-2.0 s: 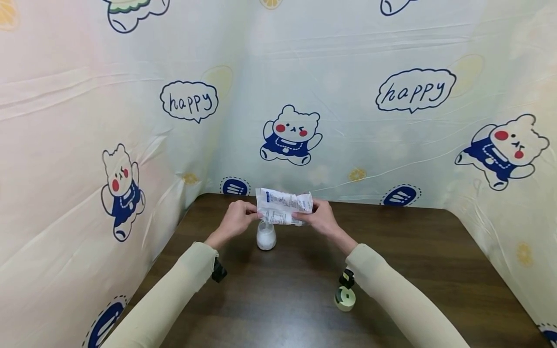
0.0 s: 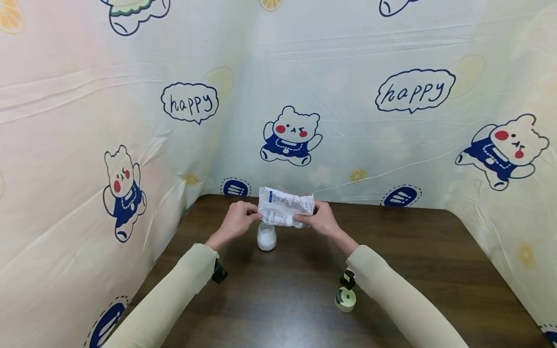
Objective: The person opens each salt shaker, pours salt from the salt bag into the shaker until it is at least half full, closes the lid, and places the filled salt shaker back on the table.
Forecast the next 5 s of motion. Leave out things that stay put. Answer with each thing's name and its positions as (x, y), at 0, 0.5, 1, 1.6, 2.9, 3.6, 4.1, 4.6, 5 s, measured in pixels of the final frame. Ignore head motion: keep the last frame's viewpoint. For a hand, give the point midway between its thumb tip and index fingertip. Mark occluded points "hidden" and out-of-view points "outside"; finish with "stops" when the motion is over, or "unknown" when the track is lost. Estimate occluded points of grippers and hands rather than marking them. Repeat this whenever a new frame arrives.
white printed salt bag: (285, 208) (288, 210) (291, 212) (292, 214) (296, 222) (308, 227) (320, 234) (332, 239) (337, 244)
left hand: (254, 216) (256, 216) (257, 212) (258, 210) (268, 207) (285, 208) (303, 213) (316, 220) (323, 226)
right hand: (287, 211) (288, 216) (290, 221) (291, 224) (297, 237) (310, 244) (323, 243) (335, 244) (340, 250)

